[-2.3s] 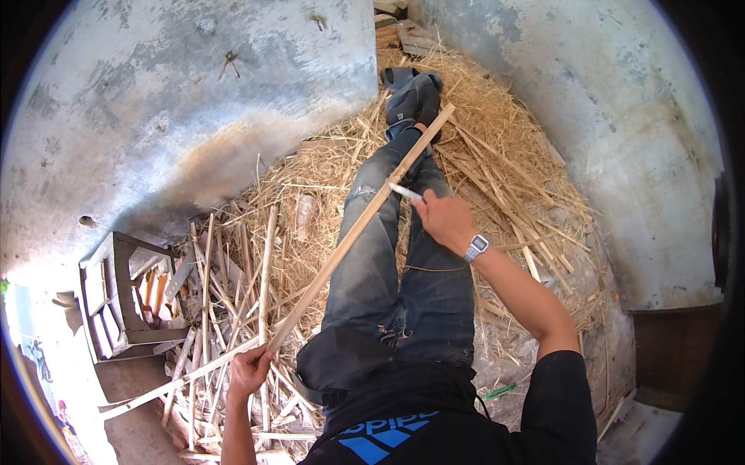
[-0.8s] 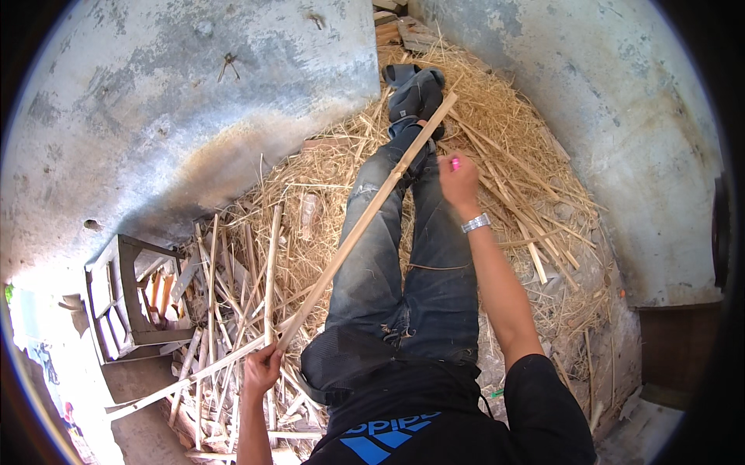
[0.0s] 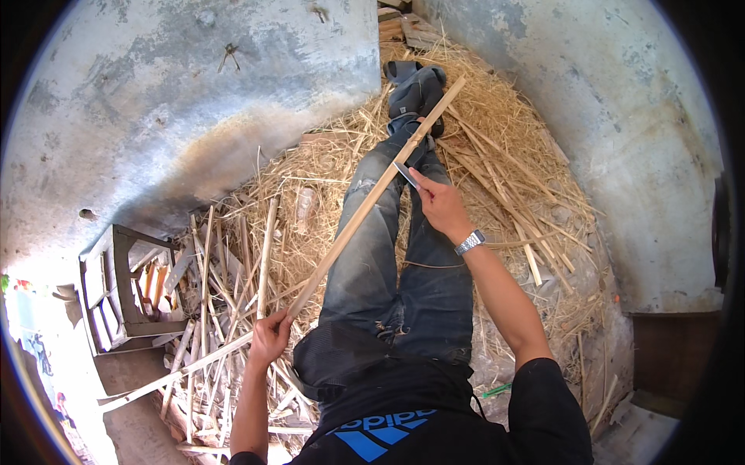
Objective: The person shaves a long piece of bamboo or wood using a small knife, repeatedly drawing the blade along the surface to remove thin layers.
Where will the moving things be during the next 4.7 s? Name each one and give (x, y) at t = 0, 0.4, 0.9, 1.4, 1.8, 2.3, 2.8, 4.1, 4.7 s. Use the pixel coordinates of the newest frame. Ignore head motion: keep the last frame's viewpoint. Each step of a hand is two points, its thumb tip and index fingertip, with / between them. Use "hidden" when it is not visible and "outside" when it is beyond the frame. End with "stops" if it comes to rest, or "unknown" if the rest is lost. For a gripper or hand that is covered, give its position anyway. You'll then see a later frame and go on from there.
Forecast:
long flat bamboo strip: (370, 201) (375, 201) (383, 183) (383, 180) (386, 171) (382, 178) (385, 176) (382, 178) (388, 185)
small knife with pink handle: (414, 184) (405, 202) (390, 233) (378, 255) (372, 250) (383, 226) (386, 229) stops
left hand: (289, 319)/(290, 312) (292, 314)/(293, 311) (322, 284)/(321, 280) (343, 250)/(343, 251) (323, 277)/(323, 270) (306, 282)/(314, 288) (324, 272)/(332, 281) (335, 259)/(344, 274) (325, 276)/(330, 290)
right hand: (421, 190)/(413, 170) (412, 207)/(402, 188) (395, 238)/(381, 220) (383, 257)/(367, 242) (383, 258)/(368, 243) (395, 229)/(381, 212) (393, 238)/(381, 217) (391, 236)/(386, 214) (394, 242)/(384, 221)

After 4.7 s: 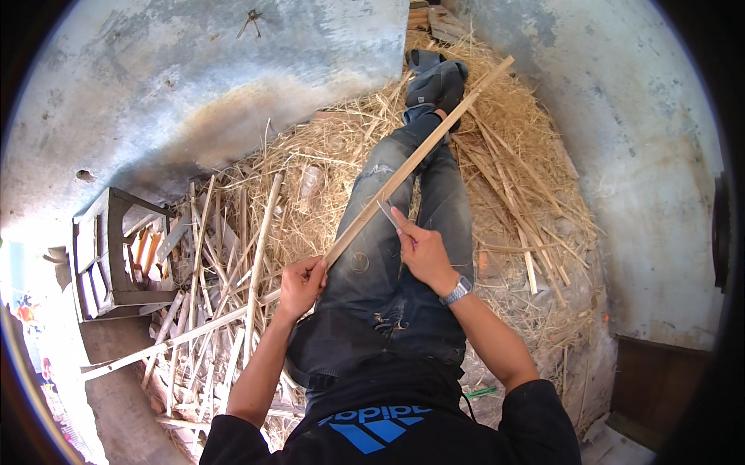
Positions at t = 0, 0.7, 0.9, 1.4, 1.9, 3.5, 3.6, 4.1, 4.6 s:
long flat bamboo strip: (402, 173) (413, 172) (407, 174) (412, 175) (415, 174) (414, 190) (416, 189) (421, 191) (411, 198)
small knife with pink handle: (397, 224) (371, 267) (379, 247) (384, 260) (375, 271) (409, 235) (408, 235) (370, 274) (368, 232)
left hand: (326, 260)/(329, 276) (344, 243)/(349, 259) (343, 244)/(350, 256) (342, 239)/(352, 255) (343, 245)/(351, 254) (340, 249)/(345, 262) (340, 249)/(344, 263) (337, 248)/(346, 268) (335, 256)/(341, 277)
right hand: (400, 233)/(393, 210) (373, 271)/(364, 248) (382, 256)/(377, 233) (385, 267)/(378, 240) (378, 278)/(367, 252) (413, 235)/(415, 243) (410, 237)/(412, 246) (374, 273)/(386, 286) (357, 252)/(373, 239)

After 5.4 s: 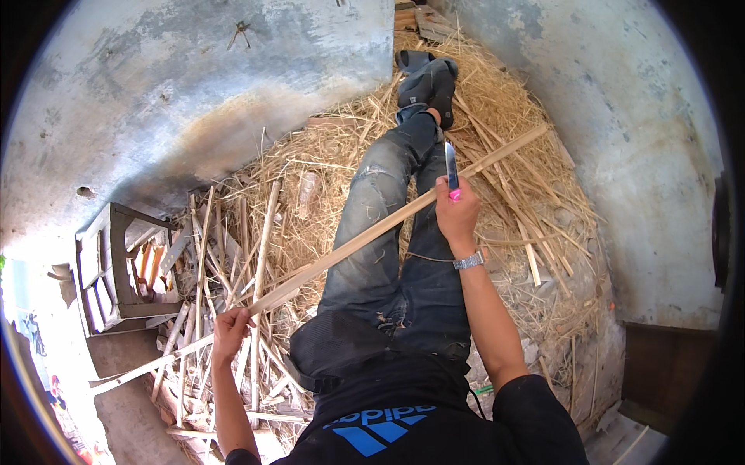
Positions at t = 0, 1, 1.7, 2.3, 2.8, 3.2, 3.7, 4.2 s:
long flat bamboo strip: (391, 221) (374, 232) (372, 227) (368, 229) (377, 232) (339, 247) (339, 245) (325, 257)
small knife with pink handle: (453, 176) (490, 196) (483, 201) (482, 211) (466, 189) (429, 202) (430, 214) (423, 219)
left hand: (246, 309)/(253, 314) (206, 272)/(213, 275) (231, 243)/(237, 250) (241, 230)/(247, 238) (298, 235)/(284, 218) (360, 244)/(353, 226) (359, 245)/(352, 228) (355, 246)/(349, 232)
right hand: (438, 180)/(444, 181) (478, 202)/(488, 194) (474, 207)/(479, 204) (474, 214)/(476, 212) (445, 204)/(454, 200) (431, 203)/(428, 208) (429, 221)/(427, 212) (423, 221)/(425, 199)

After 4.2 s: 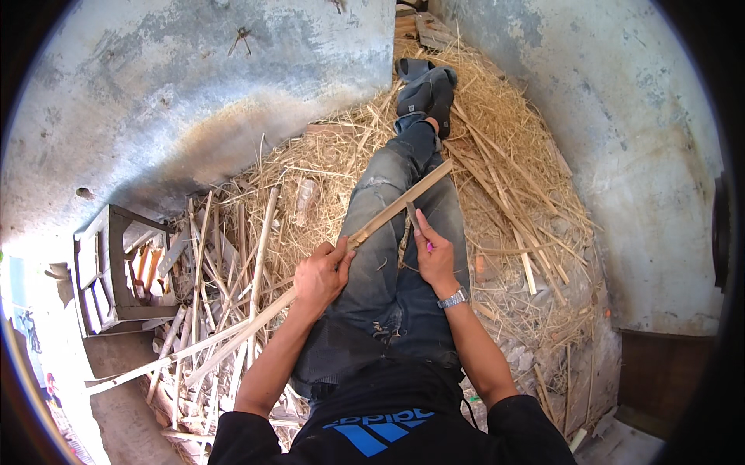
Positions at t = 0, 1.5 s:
small knife with pink handle: (419, 229) (391, 249)
right hand: (419, 230)/(421, 209) (392, 255)/(383, 235)

